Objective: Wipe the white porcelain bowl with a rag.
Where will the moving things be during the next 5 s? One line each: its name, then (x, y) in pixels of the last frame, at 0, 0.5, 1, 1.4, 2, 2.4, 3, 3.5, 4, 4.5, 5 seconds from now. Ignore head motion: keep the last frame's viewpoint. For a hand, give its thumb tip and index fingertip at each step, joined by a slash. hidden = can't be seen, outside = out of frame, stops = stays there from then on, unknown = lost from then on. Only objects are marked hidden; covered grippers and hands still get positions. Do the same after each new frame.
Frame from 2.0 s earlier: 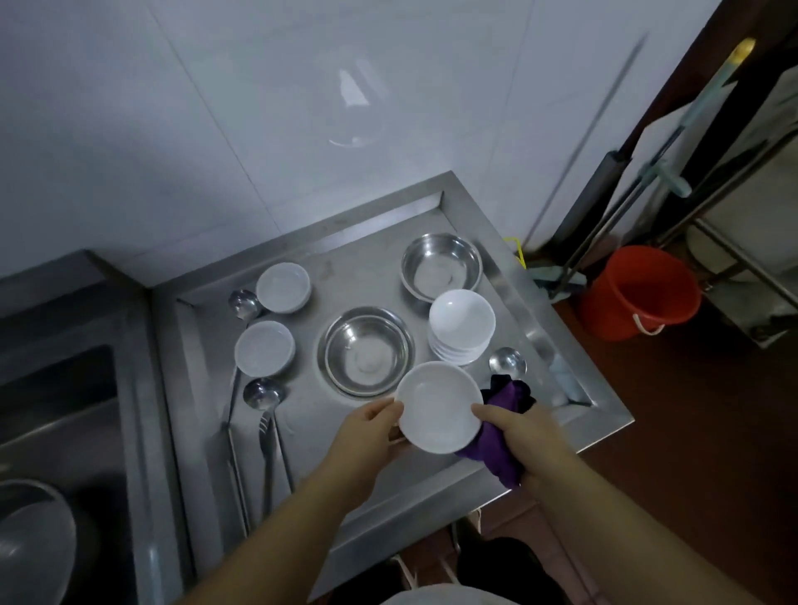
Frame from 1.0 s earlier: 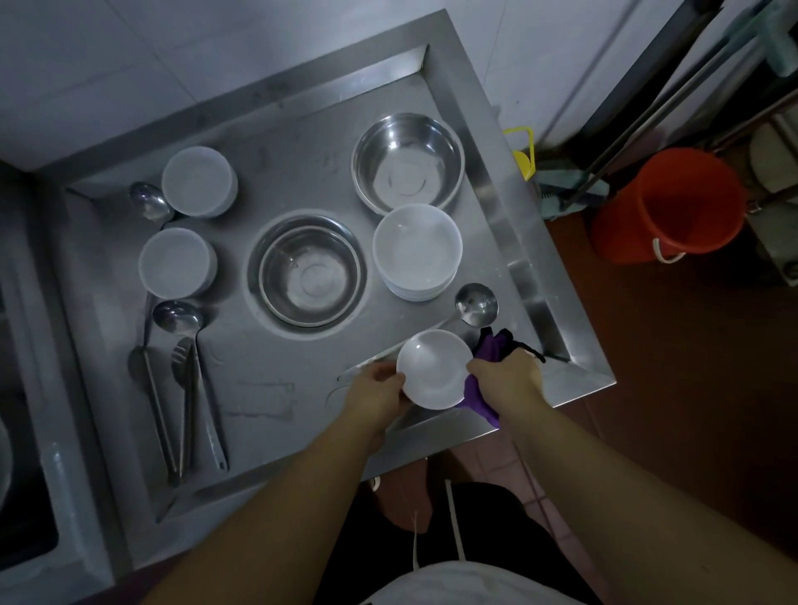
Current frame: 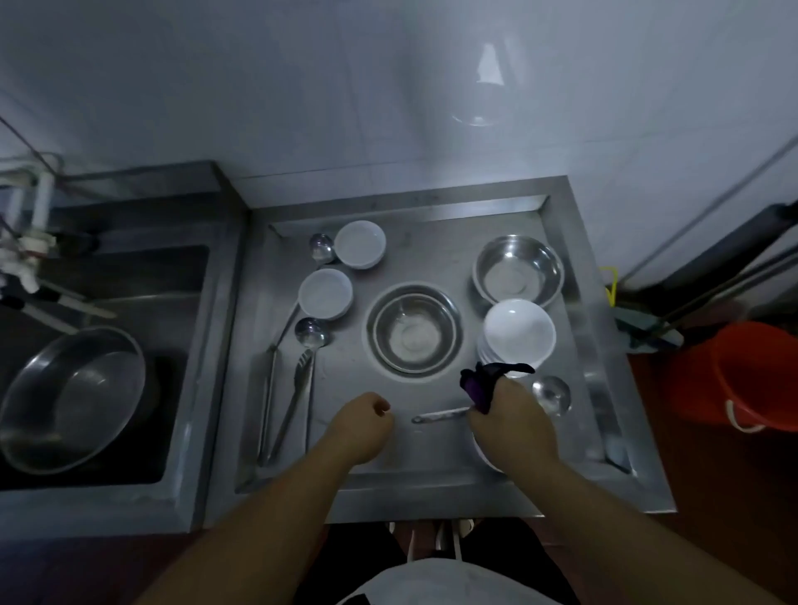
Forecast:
white porcelain bowl: (325, 294) (325, 294) (325, 294) (326, 292) (308, 308) (328, 335) (342, 346) (276, 306) (265, 304) (290, 296) (279, 286)
purple rag: (484, 383) (382, 344) (370, 332) (383, 341) (356, 313) (334, 296) (347, 342) (308, 321) (258, 306) (325, 320) (291, 272)
left hand: (388, 411)/(386, 404) (298, 355)/(298, 360) (303, 300)/(300, 307) (305, 299)/(303, 307) (293, 319)/(296, 322) (326, 325)/(353, 320) (301, 290)/(384, 305) (249, 273)/(309, 254) (223, 254)/(308, 265) (267, 261)/(318, 254) (224, 238)/(312, 239)
right hand: (479, 411)/(489, 406) (386, 360)/(391, 351) (366, 348)/(378, 340) (376, 358)/(387, 351) (342, 317)/(357, 317) (307, 307)/(332, 286) (344, 359)/(315, 329) (289, 275)/(315, 278) (227, 294)/(248, 250) (307, 283)/(314, 303) (294, 214)/(274, 224)

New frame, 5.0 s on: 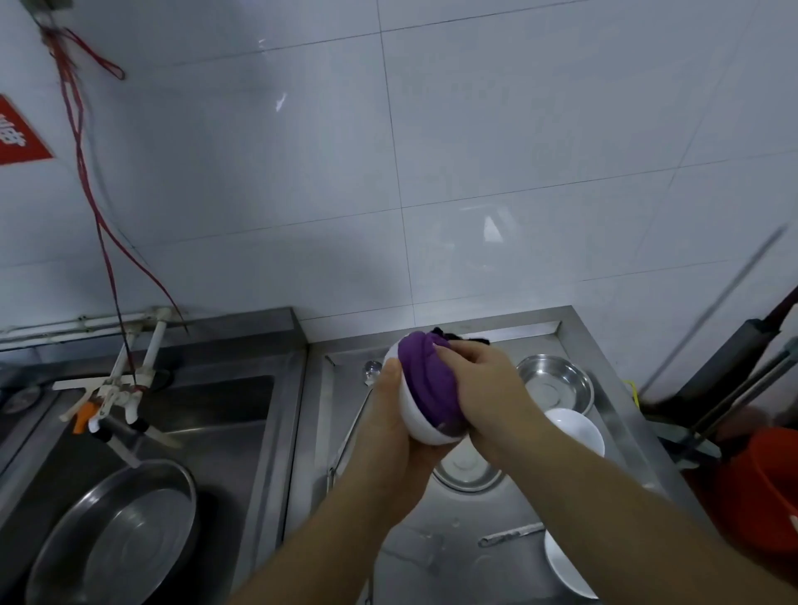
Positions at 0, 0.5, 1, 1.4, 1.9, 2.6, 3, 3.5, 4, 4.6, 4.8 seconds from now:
white porcelain bowl: (421, 392) (428, 361) (444, 365) (455, 367) (443, 365) (437, 382) (429, 405) (458, 392) (452, 394) (454, 378) (447, 394)
purple rag: (431, 380) (469, 393) (485, 401) (491, 409) (483, 419) (478, 343) (444, 380) (506, 361) (504, 386) (500, 405) (501, 395)
left hand: (402, 358)/(431, 359) (448, 365)/(416, 316) (473, 414)/(439, 321) (410, 374)/(431, 386) (399, 354)/(422, 346) (437, 381)/(445, 363) (455, 413)/(476, 386) (448, 417)/(461, 390) (430, 373)/(442, 359) (448, 412)/(462, 377) (418, 377)/(436, 353)
right hand: (432, 342)/(421, 349) (433, 355)/(421, 365) (461, 326)/(429, 346) (486, 338)/(449, 342) (491, 344)/(451, 355) (473, 324)/(464, 307) (425, 394)/(414, 365) (498, 319)/(469, 323) (482, 334)/(449, 346) (488, 359)/(453, 361) (478, 349)/(446, 345)

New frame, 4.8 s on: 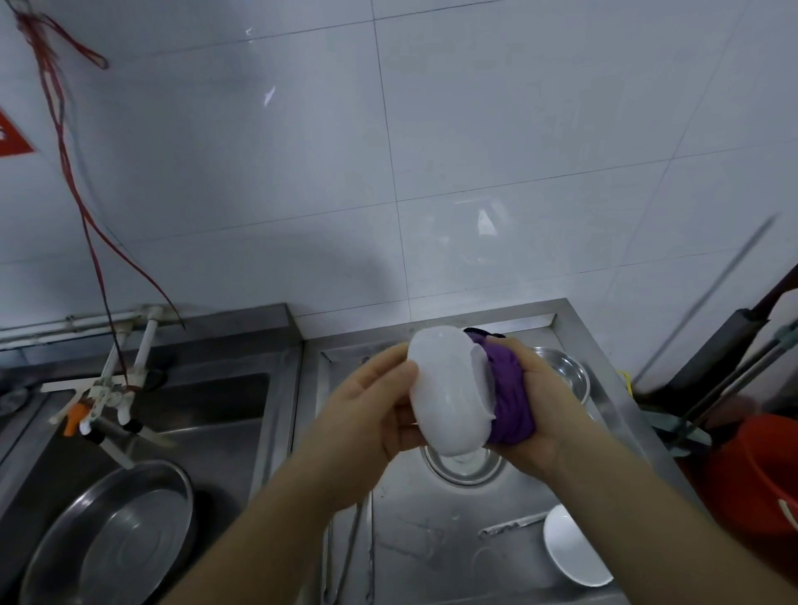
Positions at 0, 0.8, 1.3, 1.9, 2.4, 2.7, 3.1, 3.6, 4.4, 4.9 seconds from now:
white porcelain bowl: (450, 389) (401, 353) (397, 361) (362, 393) (439, 464) (510, 498) (594, 525) (594, 549) (588, 536) (575, 533)
purple rag: (504, 389) (444, 352) (439, 382) (420, 413) (495, 499) (571, 537) (663, 562) (653, 553) (647, 535) (592, 493)
left hand: (421, 373)/(438, 348) (416, 369)/(434, 350) (399, 394)/(411, 375) (370, 448)/(379, 420) (396, 440)/(409, 440) (468, 481)/(477, 473) (553, 511)/(558, 503) (557, 543)/(573, 522) (548, 526)/(544, 513) (504, 515)/(495, 505)
right hand: (480, 343)/(446, 340) (412, 345)/(431, 308) (431, 327)/(424, 335) (381, 381)/(412, 362) (475, 465)/(485, 449) (545, 507)/(553, 493) (637, 528)/(645, 519) (635, 556)/(655, 531) (628, 542)/(644, 511) (588, 514)/(586, 492)

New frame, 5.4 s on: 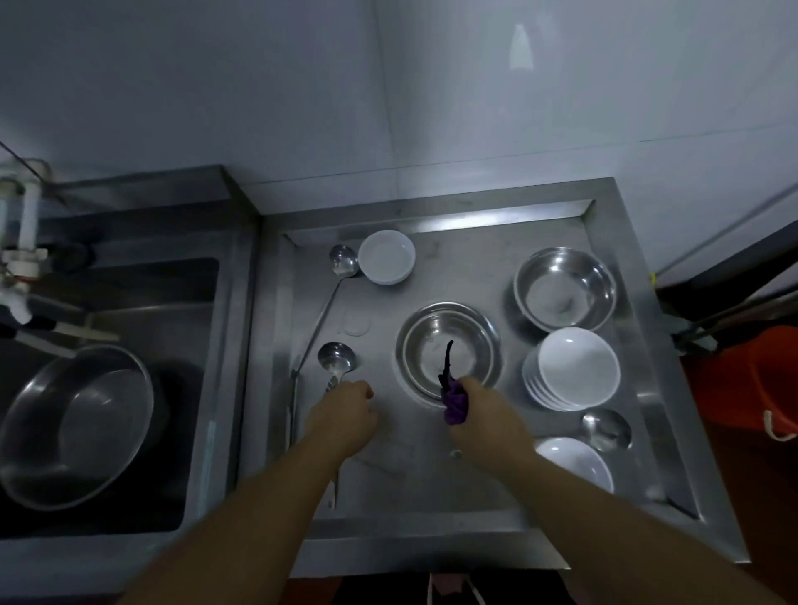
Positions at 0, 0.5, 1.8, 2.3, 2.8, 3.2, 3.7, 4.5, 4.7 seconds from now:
white porcelain bowl: (387, 257) (387, 257) (376, 346) (350, 398) (262, 382) (246, 450) (297, 386) (316, 428) (357, 406)
purple rag: (454, 397) (426, 346) (421, 358) (383, 429) (300, 369) (308, 516) (338, 377) (393, 433) (416, 500)
left hand: (368, 408)/(369, 390) (364, 291)/(360, 292) (364, 361)/(369, 355) (307, 379)/(369, 359) (207, 372)/(312, 314) (166, 454)/(337, 379) (245, 395)/(340, 315) (296, 468)/(349, 334) (394, 504)/(347, 316)
right hand: (458, 417)/(453, 397) (430, 360)/(426, 349) (399, 364)/(410, 324) (360, 459)/(342, 372) (267, 400)/(257, 374) (230, 446)/(252, 422) (283, 393)/(280, 350) (361, 340)/(338, 353) (376, 363)/(330, 377)

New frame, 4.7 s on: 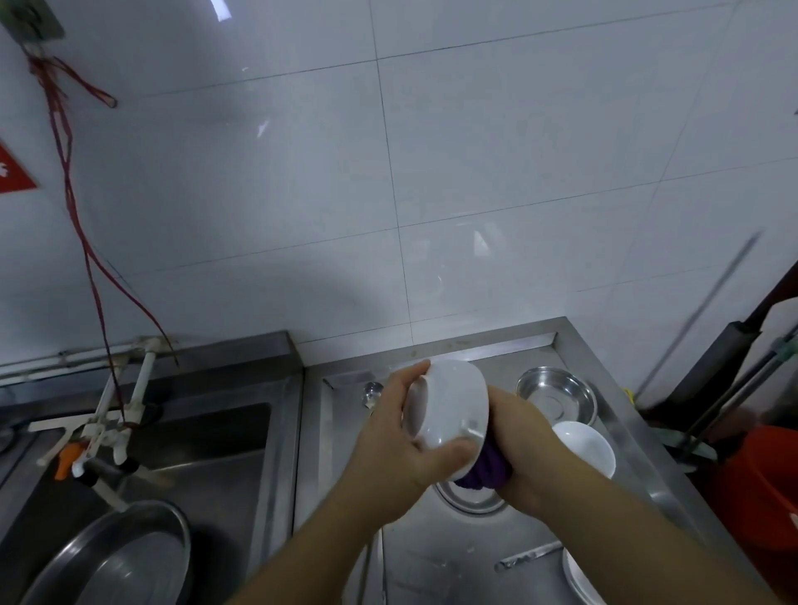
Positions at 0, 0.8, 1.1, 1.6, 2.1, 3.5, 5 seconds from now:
white porcelain bowl: (446, 412) (462, 411) (443, 407) (441, 443) (448, 479) (458, 391) (430, 412)
purple rag: (485, 462) (502, 465) (490, 473) (482, 414) (455, 407) (497, 418) (475, 445)
left hand: (477, 445)/(438, 366) (414, 410)/(442, 406) (398, 397)/(418, 387) (431, 437)/(440, 426) (435, 461)/(450, 445) (472, 421)/(481, 377) (451, 456)/(457, 467)
right hand: (452, 390)/(432, 398) (501, 374)/(463, 379) (490, 394)/(468, 410) (461, 387)/(464, 367) (435, 412)/(426, 374) (476, 358)/(448, 372) (474, 386)/(469, 391)

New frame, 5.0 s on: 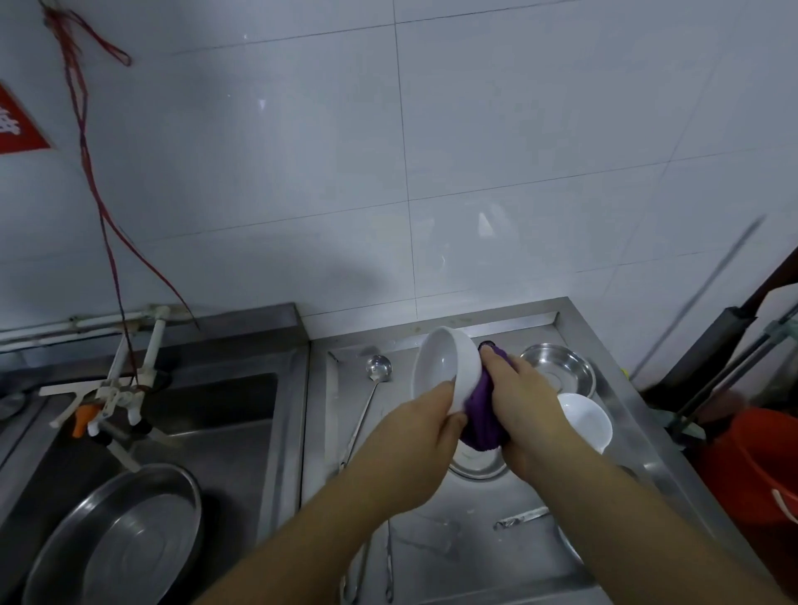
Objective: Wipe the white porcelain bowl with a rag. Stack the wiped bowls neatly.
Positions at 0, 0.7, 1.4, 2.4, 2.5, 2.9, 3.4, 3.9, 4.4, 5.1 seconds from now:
white porcelain bowl: (445, 369) (448, 432) (540, 499) (621, 530) (613, 527) (606, 521) stops
purple rag: (486, 402) (489, 465) (608, 528) (670, 536) (660, 534) (658, 532) (658, 550) (660, 559) (682, 574) (682, 574)
left hand: (466, 408)/(471, 417) (422, 438)/(422, 407) (497, 481)/(503, 479) (581, 524)/(583, 520) (574, 522)/(579, 516) (565, 510)/(573, 504) (562, 515)/(565, 511) (547, 501)/(544, 500) (548, 416)/(539, 432) (544, 413)/(554, 422)
right hand: (486, 346)/(482, 351) (472, 415)/(474, 409) (580, 493)/(601, 485) (657, 524)/(658, 499) (647, 521)/(655, 495) (643, 515)/(650, 494) (659, 576)/(658, 540) (663, 536)/(660, 514) (618, 412)/(616, 409) (593, 406)/(576, 421)

